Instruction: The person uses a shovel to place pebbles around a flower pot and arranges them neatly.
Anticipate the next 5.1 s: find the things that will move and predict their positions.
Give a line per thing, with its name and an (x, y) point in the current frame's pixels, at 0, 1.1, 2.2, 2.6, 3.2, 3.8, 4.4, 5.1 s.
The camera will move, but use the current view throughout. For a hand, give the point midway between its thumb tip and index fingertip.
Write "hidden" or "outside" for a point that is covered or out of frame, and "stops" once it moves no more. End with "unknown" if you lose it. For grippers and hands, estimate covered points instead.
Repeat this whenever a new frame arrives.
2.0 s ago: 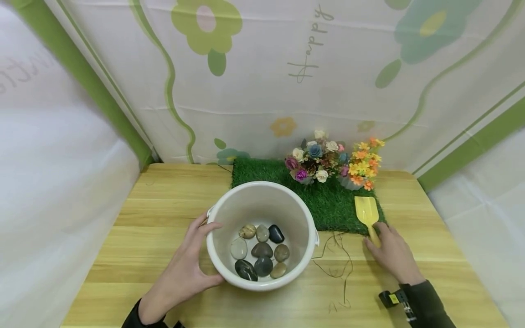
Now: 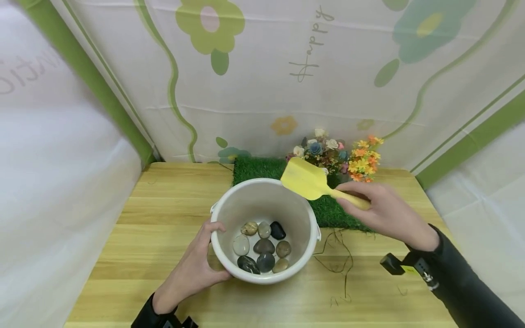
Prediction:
yellow plastic shovel: (318, 186) (268, 207) (260, 230) (260, 232) (259, 235) (260, 236) (253, 241) (253, 240)
right hand: (340, 199) (282, 210) (273, 226) (273, 229) (269, 233) (275, 231) (269, 238) (267, 239)

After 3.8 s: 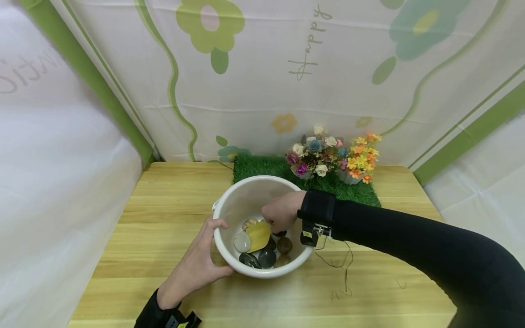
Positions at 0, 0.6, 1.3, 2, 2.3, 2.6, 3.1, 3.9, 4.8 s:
yellow plastic shovel: (261, 232) (254, 237) (255, 236) (258, 231) (261, 230) (264, 224) (287, 210) (349, 188) (374, 202)
round whitish pebble: (242, 241) (238, 242) (237, 244) (236, 240) (236, 238) (238, 232) (258, 212) (322, 176) (355, 189)
right hand: (276, 228) (270, 234) (268, 235) (271, 229) (277, 227) (281, 221) (305, 209) (374, 193) (395, 210)

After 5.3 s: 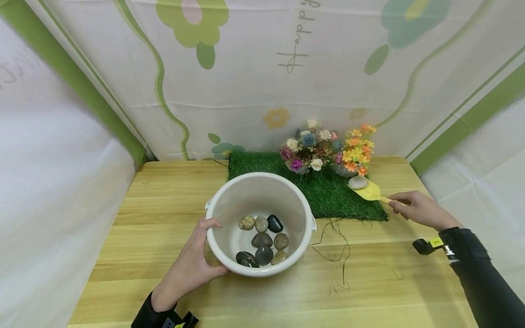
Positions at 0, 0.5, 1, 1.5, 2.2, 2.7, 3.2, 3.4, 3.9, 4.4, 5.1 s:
yellow plastic shovel: (375, 194) (378, 196) (377, 195) (379, 192) (379, 191) (386, 192) (411, 180) (415, 173) (391, 164) (346, 166) (290, 192)
right hand: (391, 202) (393, 205) (393, 202) (392, 198) (392, 196) (402, 199) (431, 191) (437, 187) (418, 180) (374, 174) (311, 192)

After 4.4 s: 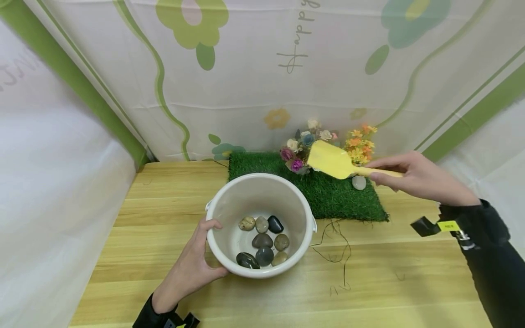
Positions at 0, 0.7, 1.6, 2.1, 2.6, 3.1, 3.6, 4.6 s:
yellow plastic shovel: (346, 167) (291, 193) (263, 210) (258, 230) (256, 239) stops
right hand: (374, 175) (311, 193) (278, 207) (269, 219) (267, 227) stops

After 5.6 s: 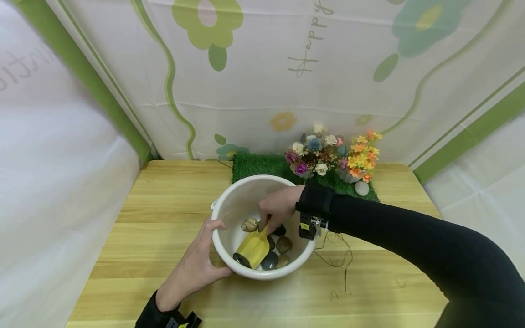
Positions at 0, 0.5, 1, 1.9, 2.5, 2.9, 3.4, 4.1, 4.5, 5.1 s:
yellow plastic shovel: (258, 242) (257, 243) (257, 241) (261, 235) (265, 233) (268, 230) (271, 229) (279, 219) (305, 199) (356, 188)
dark oval streaked pebble: (242, 261) (241, 260) (241, 259) (240, 255) (242, 255) (241, 252) (243, 250) (251, 232) (277, 205) (332, 185)
right hand: (270, 235) (266, 237) (266, 234) (274, 226) (281, 221) (284, 219) (289, 218) (299, 208) (329, 194) (382, 188)

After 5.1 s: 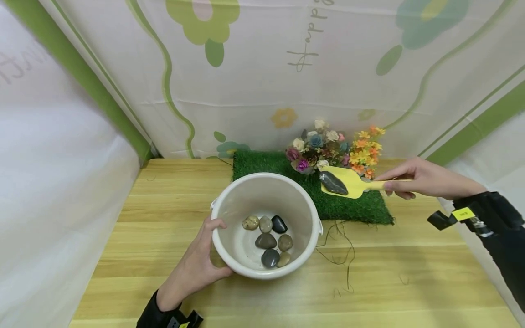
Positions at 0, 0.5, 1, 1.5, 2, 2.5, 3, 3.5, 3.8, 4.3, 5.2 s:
yellow plastic shovel: (358, 185) (373, 192) (376, 194) (379, 194) (379, 195) (385, 199) (394, 200) (382, 190) (360, 181) (322, 183) hidden
dark oval streaked pebble: (333, 183) (353, 186) (356, 188) (360, 188) (354, 187) (354, 189) (354, 189) (354, 189) (354, 189) (354, 189) hidden
right hand: (385, 185) (401, 196) (400, 201) (399, 201) (398, 201) (406, 205) (419, 207) (414, 195) (390, 184) (350, 181) unknown

